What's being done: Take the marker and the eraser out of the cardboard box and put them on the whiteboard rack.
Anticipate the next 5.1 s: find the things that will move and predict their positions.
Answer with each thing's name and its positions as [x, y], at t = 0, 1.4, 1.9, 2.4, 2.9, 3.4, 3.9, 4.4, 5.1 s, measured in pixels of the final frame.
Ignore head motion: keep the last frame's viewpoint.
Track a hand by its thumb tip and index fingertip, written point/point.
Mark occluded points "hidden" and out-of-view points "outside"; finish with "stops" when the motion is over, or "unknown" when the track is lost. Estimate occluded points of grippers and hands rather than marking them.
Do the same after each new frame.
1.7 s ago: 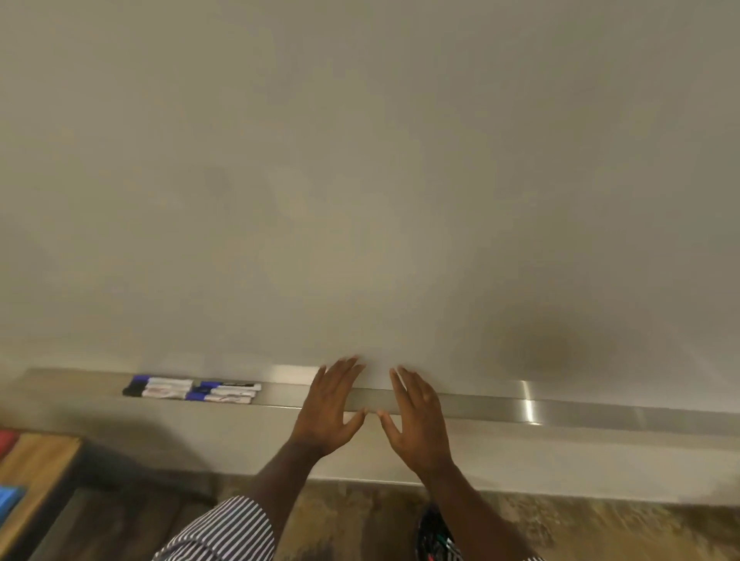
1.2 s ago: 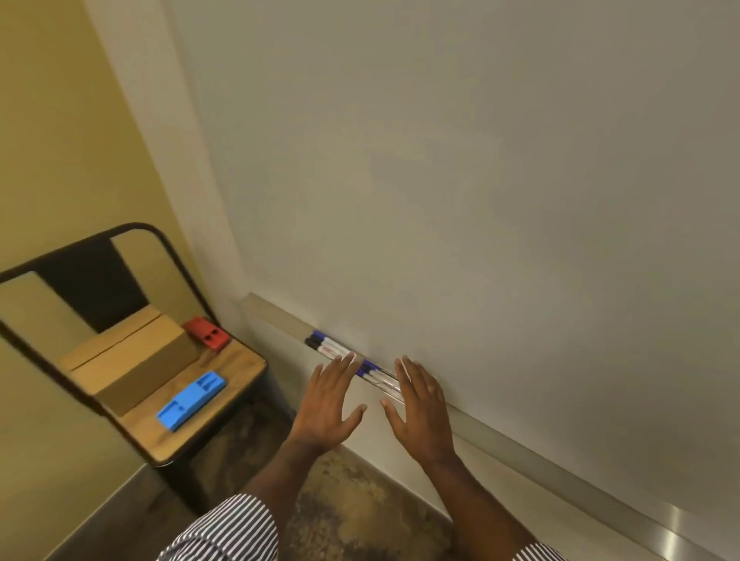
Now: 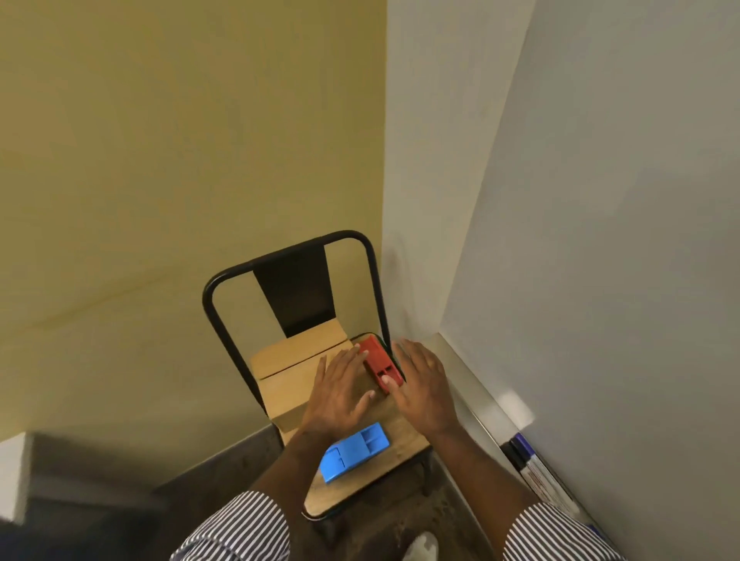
cardboard box: [298, 372] [293, 371] [317, 392] [307, 381] [302, 373] [305, 390] [301, 377] [303, 372] [314, 368]
white marker with blue cap: hidden hidden [278, 359] [278, 359] [278, 359] [278, 359] [278, 359] [279, 364] [299, 352]
white marker with blue cap: hidden hidden [251, 355] [251, 355] [251, 355] [251, 355] [261, 371] [275, 360] [289, 348]
left hand: [374, 390]/[365, 351] [286, 327]/[303, 306] [275, 356]/[308, 343] [284, 399]/[318, 383] [263, 422]/[275, 408] [251, 443]/[266, 430] [282, 403]/[294, 377] [306, 422]/[312, 377] [307, 403]/[309, 399]
right hand: [387, 373]/[396, 342] [308, 373]/[305, 345] [343, 477]/[331, 432] [318, 376]/[331, 358] [351, 339]/[360, 340] [376, 360]/[378, 357] [313, 377]/[308, 371] [304, 367]/[309, 351] [333, 366]/[339, 356]

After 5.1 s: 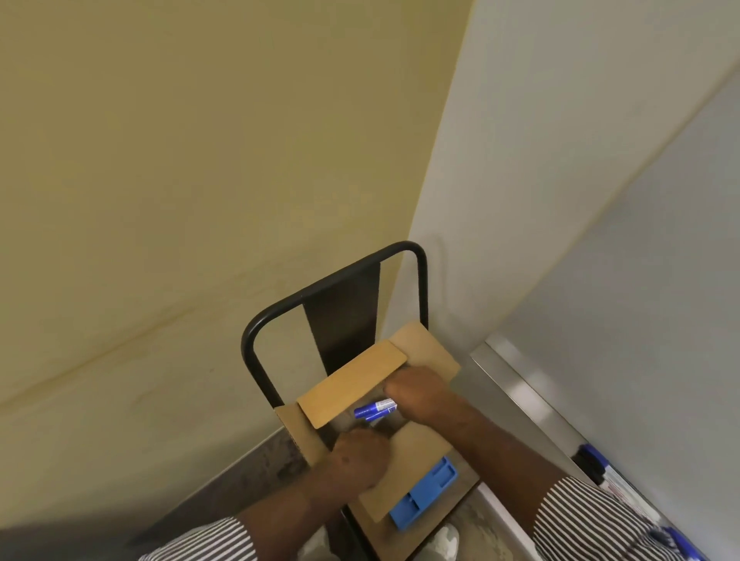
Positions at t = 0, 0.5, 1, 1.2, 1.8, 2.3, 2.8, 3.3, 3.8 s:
white marker with blue cap: hidden hidden [402, 389] [415, 384] [478, 352] [569, 401] [563, 427] [571, 437] [580, 442]
white marker with blue cap: [384, 406] [437, 373] [478, 352] [498, 345] [585, 392] outside outside outside outside
white marker with blue cap: [387, 412] [446, 366] [500, 347] [526, 343] [635, 401] outside outside outside outside
right hand: [395, 401]/[395, 386] [433, 378]/[437, 372] [459, 355]/[467, 349] [483, 343]/[489, 333] [561, 383]/[569, 375] [699, 469]/[711, 459] [739, 533]/outside [717, 529]/[719, 513] [682, 500]/[690, 485]

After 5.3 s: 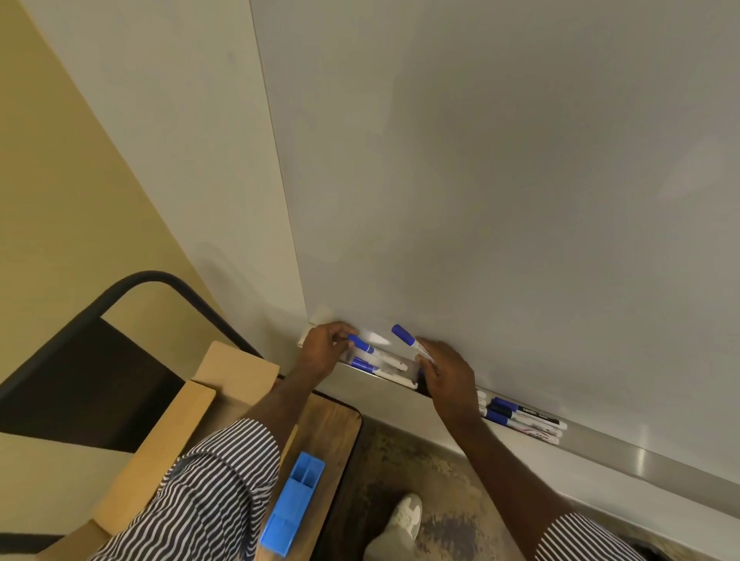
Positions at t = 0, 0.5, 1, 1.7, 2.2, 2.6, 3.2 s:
white marker with blue cap: [419, 347] [419, 357] [385, 355] [379, 352] [370, 351] [377, 355] [389, 360]
left hand: [349, 342]/[354, 336] [352, 347]/[356, 344] [349, 346]/[355, 342] [350, 344]/[356, 340] [344, 347]/[347, 341] [345, 344]/[343, 331] [336, 425]/[318, 404]
right hand: [425, 358]/[426, 342] [421, 373]/[423, 352] [396, 384]/[390, 354] [392, 405]/[385, 368] [380, 410]/[372, 369] [372, 396]/[360, 357] [349, 411]/[338, 400]

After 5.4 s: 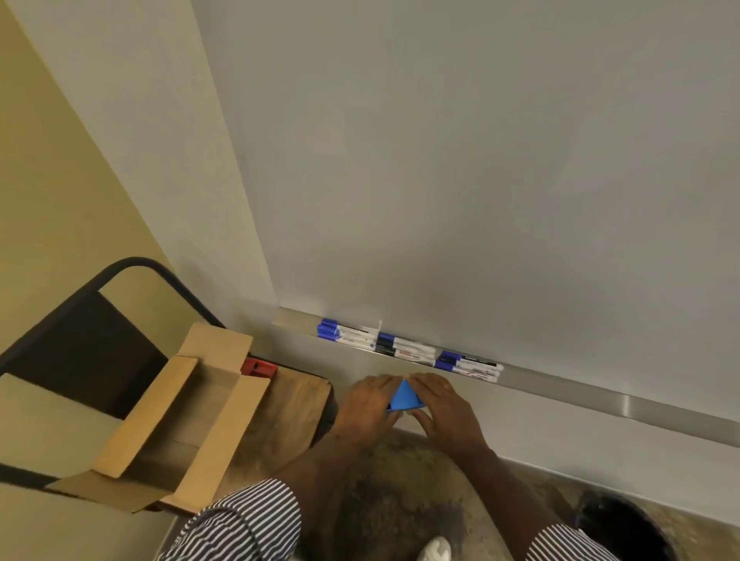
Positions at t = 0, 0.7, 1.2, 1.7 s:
blue eraser: [405, 396] [564, 382] [580, 382] [577, 381]
left hand: [407, 406]/[401, 374] [530, 406]/[535, 369] [545, 409]/[553, 373] [544, 408]/[552, 375]
right hand: [403, 411]/[409, 380] [553, 410]/[558, 380] [570, 406]/[573, 381] [556, 424]/[571, 387]

